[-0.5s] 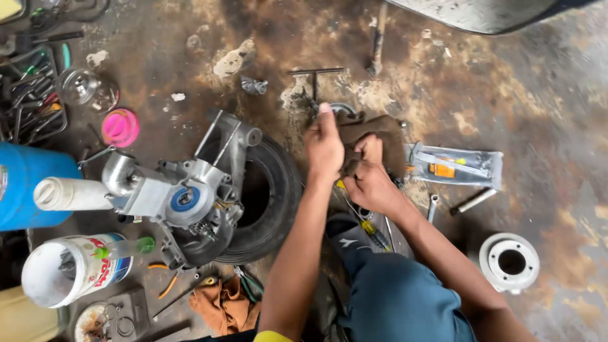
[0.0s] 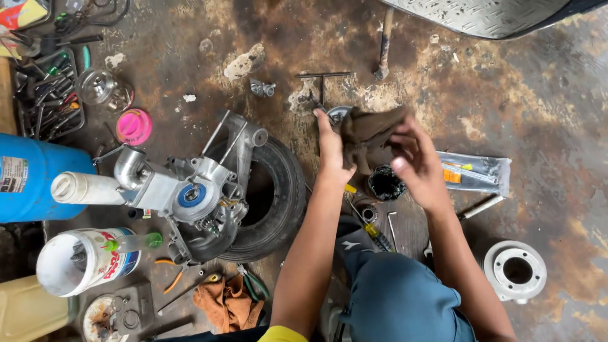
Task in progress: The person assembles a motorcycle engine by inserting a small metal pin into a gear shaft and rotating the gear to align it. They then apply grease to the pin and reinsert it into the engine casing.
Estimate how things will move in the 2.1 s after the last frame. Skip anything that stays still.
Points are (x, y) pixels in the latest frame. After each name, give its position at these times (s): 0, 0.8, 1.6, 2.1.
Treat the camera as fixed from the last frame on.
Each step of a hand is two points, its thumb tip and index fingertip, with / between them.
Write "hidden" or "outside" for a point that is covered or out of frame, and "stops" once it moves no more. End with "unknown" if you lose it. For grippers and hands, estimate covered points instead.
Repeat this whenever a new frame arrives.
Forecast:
dark brown rag: (369, 133) (431, 94) hidden hidden
orange rag: (228, 304) (228, 304) (221, 300) (187, 314)
left hand: (316, 105)/(354, 109) (290, 134)/(347, 112) (239, 268)/(233, 276) (195, 296)/(202, 276)
right hand: (384, 163)/(398, 122) (437, 94)/(447, 87) (245, 281)/(247, 278) (215, 293)/(195, 281)

